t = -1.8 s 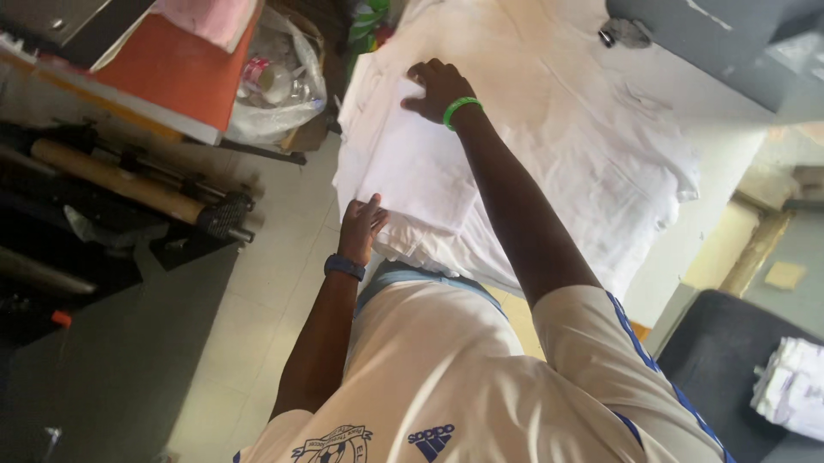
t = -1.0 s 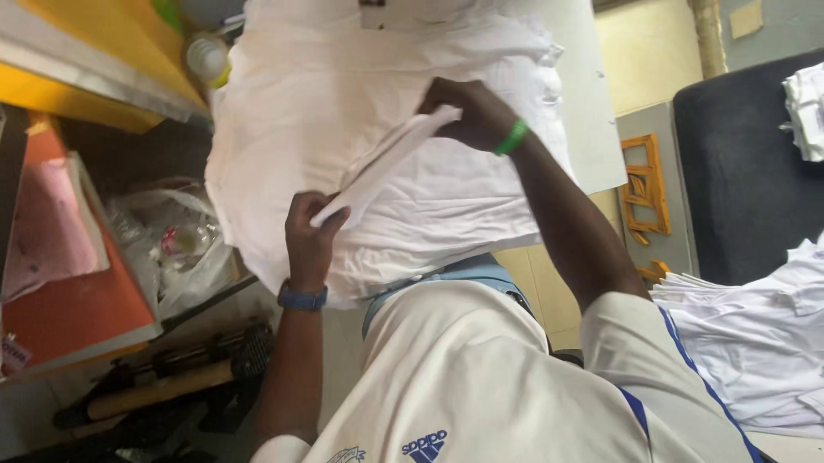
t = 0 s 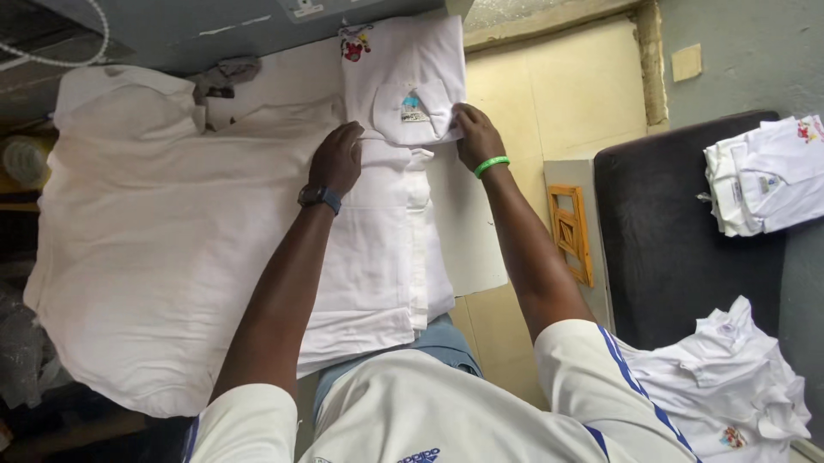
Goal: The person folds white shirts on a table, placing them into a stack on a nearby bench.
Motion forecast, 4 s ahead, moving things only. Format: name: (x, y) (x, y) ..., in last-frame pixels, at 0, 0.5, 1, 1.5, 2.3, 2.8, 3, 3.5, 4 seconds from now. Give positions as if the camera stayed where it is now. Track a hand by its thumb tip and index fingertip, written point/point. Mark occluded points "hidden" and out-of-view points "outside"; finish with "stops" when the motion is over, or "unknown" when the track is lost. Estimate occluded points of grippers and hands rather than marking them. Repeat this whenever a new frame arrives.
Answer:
white polo shirt with red logo: (404, 77) (418, 164) stops
white polo shirt with red logo: (232, 238) (232, 238) (232, 238) (239, 259) (252, 265) (241, 278) (245, 276) (230, 293) (252, 301)
left hand: (353, 150)/(362, 136) (339, 253)/(341, 247) (270, 364)/(268, 354) (137, 392)/(123, 388) (141, 378)/(141, 382) (137, 402)/(113, 403) (153, 395)/(148, 398) (90, 449)/(82, 459) (127, 461)/(129, 459)
right hand: (461, 143)/(450, 122) (472, 137)/(469, 128) (393, 263)/(413, 246) (365, 328)/(371, 314) (399, 326)/(401, 329) (408, 348)/(418, 340) (415, 348)/(427, 350) (432, 346)/(443, 346) (459, 343)/(474, 342)

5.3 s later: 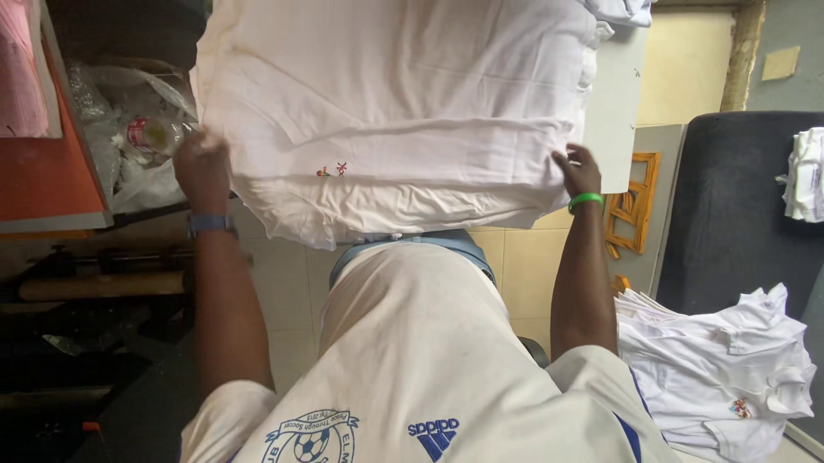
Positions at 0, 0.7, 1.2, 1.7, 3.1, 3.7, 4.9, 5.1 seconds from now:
white polo shirt with red logo: (399, 84) (401, 91) (401, 106) (403, 113) (409, 108) (408, 108) (402, 95) (406, 92)
left hand: (223, 142)/(205, 123) (245, 169)/(242, 166) (223, 191)/(217, 190) (229, 182)/(228, 176) (277, 197)/(267, 194) (259, 160)/(252, 161) (234, 82)/(223, 74) (257, 17)/(246, 2)
right hand: (554, 149)/(574, 142) (556, 172)/(560, 177) (577, 185)/(587, 183) (557, 185)/(570, 177) (351, 181)/(364, 176) (352, 179)/(362, 181) (469, 132)/(472, 125) (530, 92)/(533, 87)

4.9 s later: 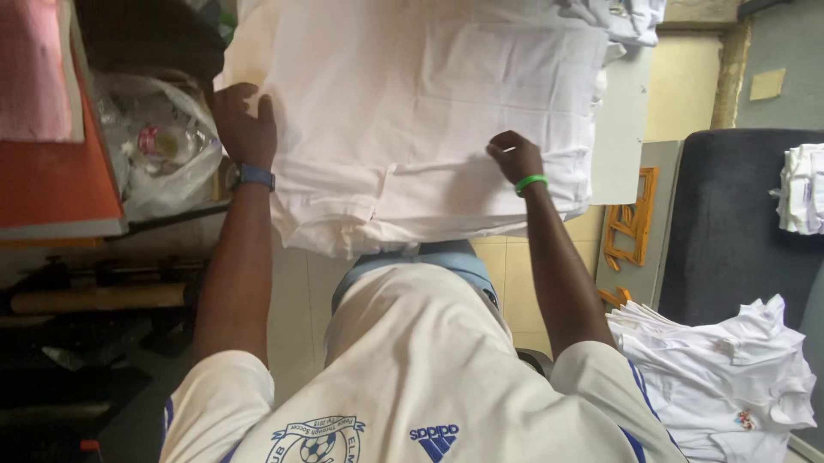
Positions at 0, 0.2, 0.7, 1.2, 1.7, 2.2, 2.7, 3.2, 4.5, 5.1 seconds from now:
white polo shirt with red logo: (425, 109) (426, 106) (431, 93) (433, 96) (436, 153) (436, 153) (438, 156) (438, 160) (438, 151) (429, 151)
left hand: (263, 94)/(254, 86) (287, 32)/(277, 17) outside (301, 17)/(292, 18) (291, 134)/(286, 125) (299, 143)/(285, 132) (307, 100)/(295, 91) (314, 129)/(299, 122) (272, 64)/(267, 69) (275, 70)/(268, 65)
right hand: (487, 145)/(490, 138) (548, 108)/(550, 104) (599, 33)/(592, 1) (603, 58)/(605, 49) (596, 131)/(595, 131) (590, 155)/(586, 141) (390, 108)/(402, 96) (391, 129)/(395, 129) (533, 86)/(538, 68) (593, 88)/(600, 83)

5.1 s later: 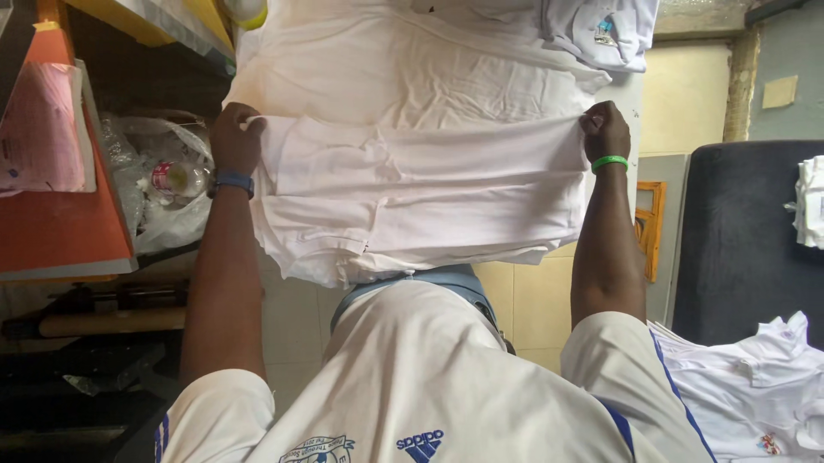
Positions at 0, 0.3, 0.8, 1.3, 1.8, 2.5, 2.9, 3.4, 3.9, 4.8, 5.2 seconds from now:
white polo shirt with red logo: (418, 186) (418, 186) (423, 185) (416, 189) (412, 193) (417, 191) (438, 190) (430, 186) (435, 187) (398, 194) (393, 197)
left hand: (265, 122)/(258, 118) (257, 122)/(250, 118) (300, 163)/(283, 154) (300, 183)/(283, 170) (278, 193)/(272, 170) (467, 212)/(474, 193) (525, 212)/(529, 193) (570, 245)/(576, 212) (518, 191)/(517, 177) (464, 195)/(463, 193) (455, 205)/(445, 201)
right hand: (579, 120)/(585, 115) (580, 118)/(588, 117) (408, 155)/(411, 143) (389, 175)/(398, 163) (424, 172)/(438, 166) (573, 221)/(565, 229) (606, 209)/(587, 205) (599, 169)/(567, 169) (568, 164)/(569, 161) (470, 177)/(465, 166) (459, 182)/(451, 174)

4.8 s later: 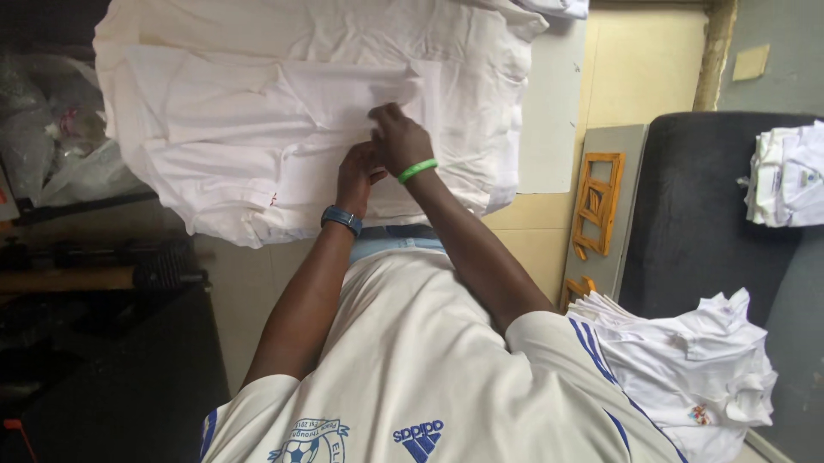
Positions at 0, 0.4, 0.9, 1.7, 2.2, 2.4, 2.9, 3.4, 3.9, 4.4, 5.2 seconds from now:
white polo shirt with red logo: (290, 135) (289, 140) (281, 141) (287, 136) (274, 149) (268, 147) (275, 136) (286, 130) (285, 131) (327, 140) (252, 136)
left hand: (376, 144)/(379, 143) (367, 155)/(361, 152) (382, 167)/(375, 160) (395, 178)/(402, 164) (356, 185)/(347, 176) (346, 180)/(339, 173) (373, 197)/(371, 186) (421, 202)/(426, 194) (430, 205)/(422, 183) (446, 201)/(445, 197) (229, 198)/(229, 205)
right hand: (381, 123)/(376, 110) (373, 129)/(364, 120) (368, 82)/(364, 74) (412, 74)/(398, 81) (344, 79)/(337, 76) (346, 77)/(346, 69) (408, 69)/(407, 51) (416, 78)/(411, 66) (413, 85)/(425, 67) (467, 79)/(474, 60) (210, 59)/(197, 50)

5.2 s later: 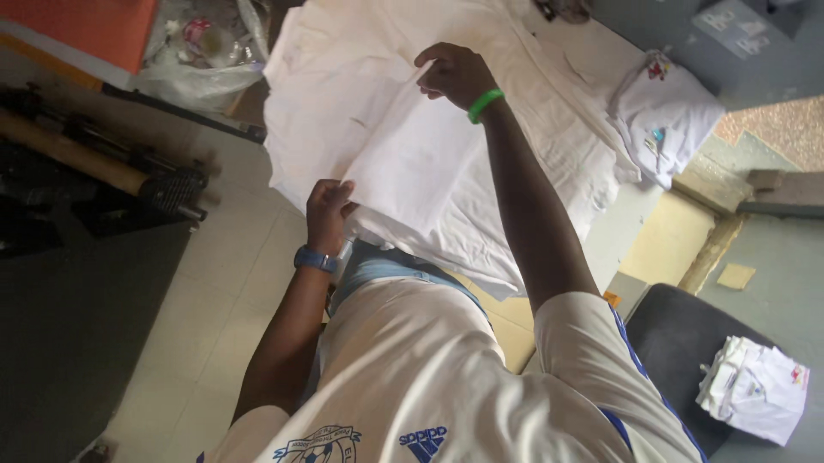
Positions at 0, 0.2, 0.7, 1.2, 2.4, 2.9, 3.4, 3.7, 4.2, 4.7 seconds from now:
white polo shirt with red logo: (406, 148) (375, 146) (372, 145) (383, 145) (801, 118) (664, 116) (660, 116) (664, 118) (615, 206) (575, 321)
left hand: (353, 185)/(345, 189) (325, 169)/(321, 176) (319, 166)/(315, 169) (334, 164)/(330, 165) (721, 93)/(750, 82) (586, 107)/(593, 98) (632, 106)/(604, 107) (626, 106)/(610, 108) (598, 182)/(601, 176) (593, 253)/(591, 270)
right hand: (426, 81)/(419, 69) (387, 69)/(375, 67) (379, 64)/(377, 56) (405, 88)/(404, 72) (790, 173)/(815, 171) (662, 191)/(672, 170) (669, 148)/(667, 167) (682, 156)/(665, 162) (635, 263)/(624, 241) (561, 342)/(555, 321)

